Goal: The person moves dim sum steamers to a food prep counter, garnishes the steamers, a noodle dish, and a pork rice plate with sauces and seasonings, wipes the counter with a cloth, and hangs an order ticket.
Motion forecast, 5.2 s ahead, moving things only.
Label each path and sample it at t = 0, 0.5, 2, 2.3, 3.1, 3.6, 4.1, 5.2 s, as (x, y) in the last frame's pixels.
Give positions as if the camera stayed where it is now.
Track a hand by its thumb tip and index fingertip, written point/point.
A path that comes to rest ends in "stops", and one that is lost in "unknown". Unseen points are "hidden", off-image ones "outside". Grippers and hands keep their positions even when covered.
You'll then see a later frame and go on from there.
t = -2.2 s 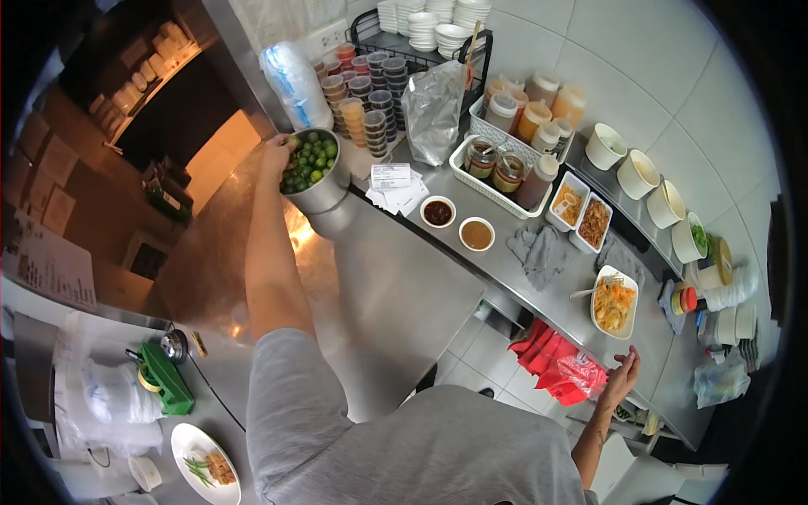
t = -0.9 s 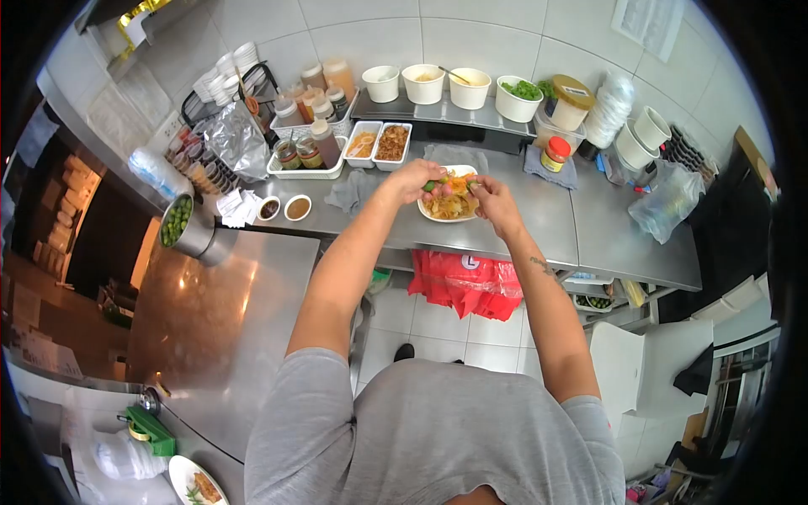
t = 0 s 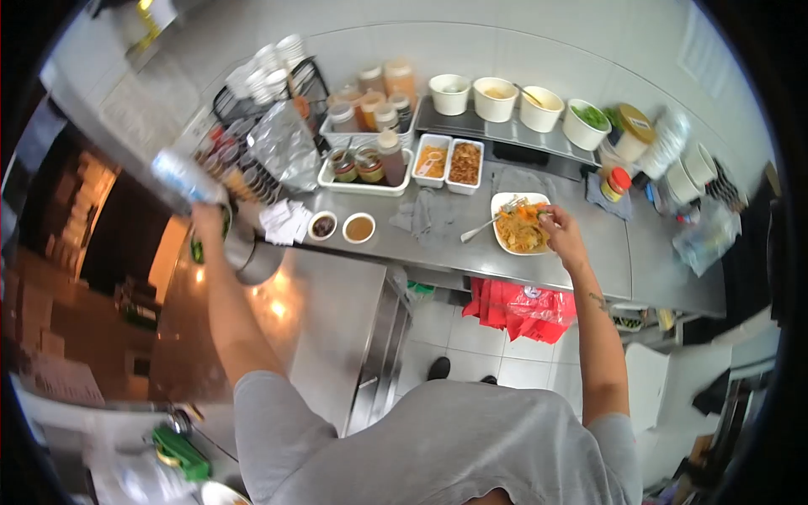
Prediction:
small green calamansi: hidden (440, 187) hidden hidden hidden hidden hidden (710, 378)
left hand: (212, 201)/(209, 203) (434, 192)/(438, 181) (527, 207)/(533, 196) (526, 233)/(534, 222) (523, 208)/(524, 200) (517, 201)/(511, 198) (522, 201)/(522, 197) (711, 375)/(711, 375)
right hand: (543, 218)/(540, 212) (538, 228)/(542, 220) (537, 222)/(543, 221) (541, 223)/(547, 221) (529, 213)/(535, 211) (524, 216)/(529, 215) (526, 216)/(528, 208) outside

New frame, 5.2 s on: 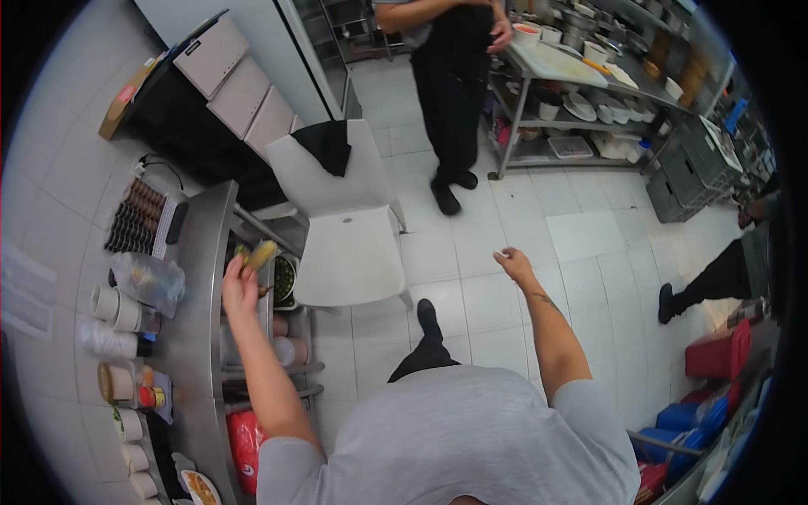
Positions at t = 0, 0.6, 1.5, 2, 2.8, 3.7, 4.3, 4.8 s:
small green calamansi: (242, 256) (371, 71) (416, 41) (387, 29) hidden hidden hidden hidden
left hand: (237, 259)/(240, 254) (365, 73)/(366, 75) (413, 40)/(413, 42) (384, 27)/(385, 28) (414, 38)/(415, 36) (518, 64)/(528, 61) (587, 8)/(590, 5) (563, 185)/(565, 192)
right hand: (495, 254)/(505, 252) (539, 270)/(537, 273) (504, 126)/(505, 127) (457, 70)/(455, 71) (417, 42)/(413, 42) (527, 66)/(523, 64) (527, 211)/(520, 220) (441, 250)/(436, 262)

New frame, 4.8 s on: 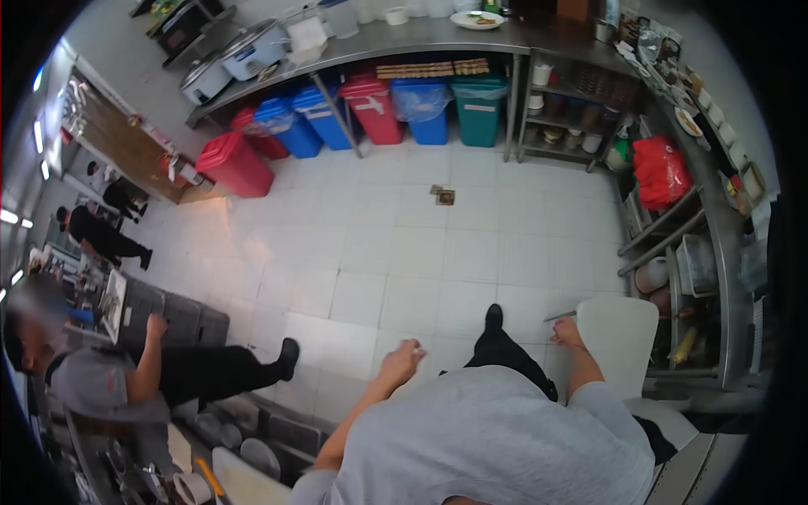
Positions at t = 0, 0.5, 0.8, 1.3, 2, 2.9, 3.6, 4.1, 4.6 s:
white dish of noodles: (688, 122) (688, 122) (688, 122) (688, 122) (688, 122) (708, 160) stops
white plate of pork, rice and green beans: (477, 20) (477, 20) (477, 20) (479, 19) (513, 32) (570, 34) stops
crumpled gray cloth: hidden hidden hidden (665, 95) (665, 95) (665, 95) (584, 38) (545, 29) (579, 27)
left hand: (415, 349)/(408, 346) (477, 172)/(471, 197) (472, 85)/(476, 102) (462, 18)/(465, 32) (505, 30)/(502, 31) (661, 82)/(663, 80) (584, 41)/(587, 36) (544, 27)/(540, 26) (574, 24)/(580, 24)
right hand: (552, 333)/(555, 324) (589, 258)/(591, 256) (568, 192)/(569, 195) (608, 120)/(609, 125) (690, 134)/(690, 142) (710, 171)/(708, 176) (624, 52)/(623, 52) (590, 43)/(592, 42) (595, 42)/(595, 40)

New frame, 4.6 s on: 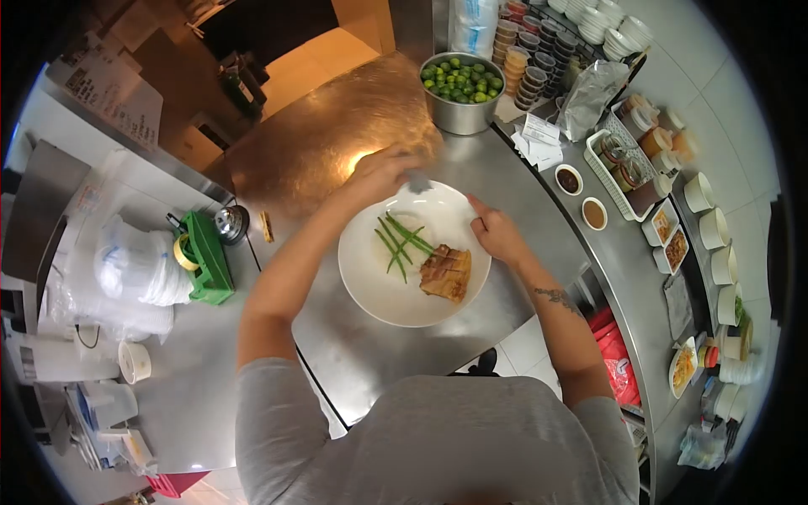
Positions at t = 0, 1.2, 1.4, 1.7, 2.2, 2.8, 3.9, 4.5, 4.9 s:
crumpled gray cloth: (415, 181) (470, 316) (532, 265) (620, 289) (645, 281) (642, 276) (641, 273) (633, 282) (633, 282)
squeeze bottle of dark sauce: (674, 169) (674, 169) (674, 169) (674, 169) (674, 169) (674, 169) hidden (723, 180) (634, 259)
left hand: (400, 185)/(417, 174) (463, 323)/(464, 309) (532, 282)/(531, 260) (634, 259)/(634, 239) (652, 156)/(647, 146) (672, 181)/(657, 152) (682, 174)/(684, 164) (729, 181)/(737, 157) (655, 292)/(673, 230)
right hand: (476, 221)/(471, 195) (480, 213)/(475, 197) (555, 232)/(539, 226) (637, 283)/(628, 276) (629, 292)/(643, 272) (630, 288)/(642, 267) (629, 284)/(643, 261) (645, 280)/(662, 260) (618, 295)/(626, 258)

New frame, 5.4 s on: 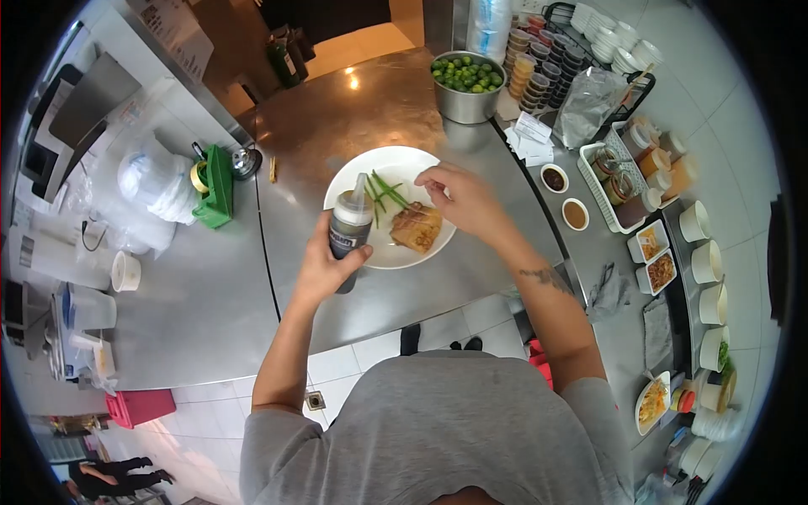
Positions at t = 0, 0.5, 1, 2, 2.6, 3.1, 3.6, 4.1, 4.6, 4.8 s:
squeeze bottle of dark sauce: (350, 234) (333, 238) (340, 236) (324, 241) (326, 241) (328, 245) (392, 224) (705, 189) (683, 187) (679, 191)
left hand: (370, 249)/(350, 214) (345, 249)/(329, 222) (350, 247)/(341, 221) (337, 240)/(340, 218) (340, 240)/(346, 223) (343, 245)/(348, 225) (411, 239)/(401, 194) (708, 201)/(706, 166) (682, 195)/(685, 161) (675, 198)/(684, 166)
right hand: (435, 191)/(429, 183) (402, 200)/(402, 198) (370, 190)/(368, 186) (385, 188)/(396, 185) (381, 224)/(388, 221) (421, 221)/(423, 219) (574, 264)/(576, 259) (612, 296)/(618, 293) stops

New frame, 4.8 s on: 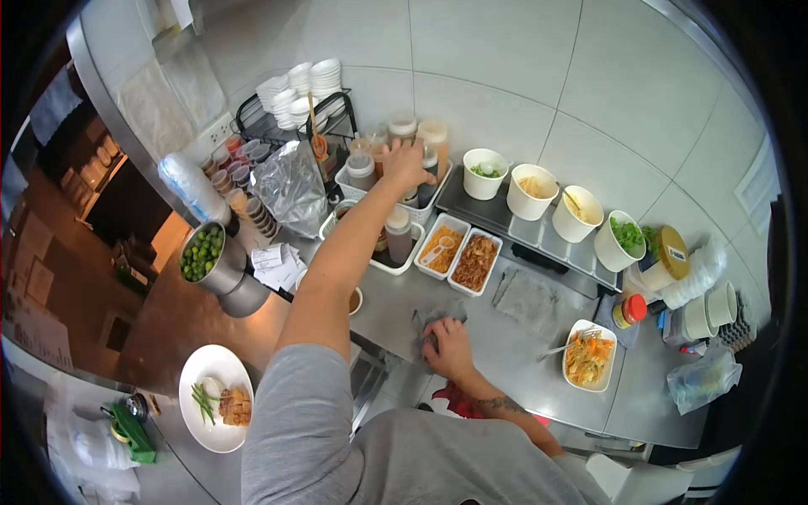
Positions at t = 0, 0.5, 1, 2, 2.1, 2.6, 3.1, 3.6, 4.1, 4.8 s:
white plate of pork, rice and green beans: (216, 398) (216, 398) (216, 398) (216, 398) (216, 398) (216, 398) (207, 399) (194, 388) (184, 440) (184, 440)
crumpled gray cloth: (438, 321) (435, 324) (434, 322) (434, 327) (433, 327) (401, 356) (401, 356) hidden hidden hidden
small cup of light brown sauce: (353, 300) (353, 300) (351, 299) (271, 343) stops
wooden clothespin: (154, 404) (154, 404) (154, 404) (154, 404) (154, 404) (148, 398) (159, 458) outside outside hidden
left hand: (431, 184)/(418, 144) (366, 183)/(361, 172) (346, 323)/(353, 285) (223, 370)/(208, 351) (188, 381)/(178, 371) (152, 403)/(148, 404) (164, 469)/(158, 463) outside outside outside
right hand: (430, 343)/(431, 333) (425, 338)/(431, 334) (420, 339)/(428, 335) (422, 336)/(427, 330) (420, 334)/(427, 329) (315, 409)/(321, 398) (233, 415)/(234, 405) (223, 392)/(226, 391) outside outside

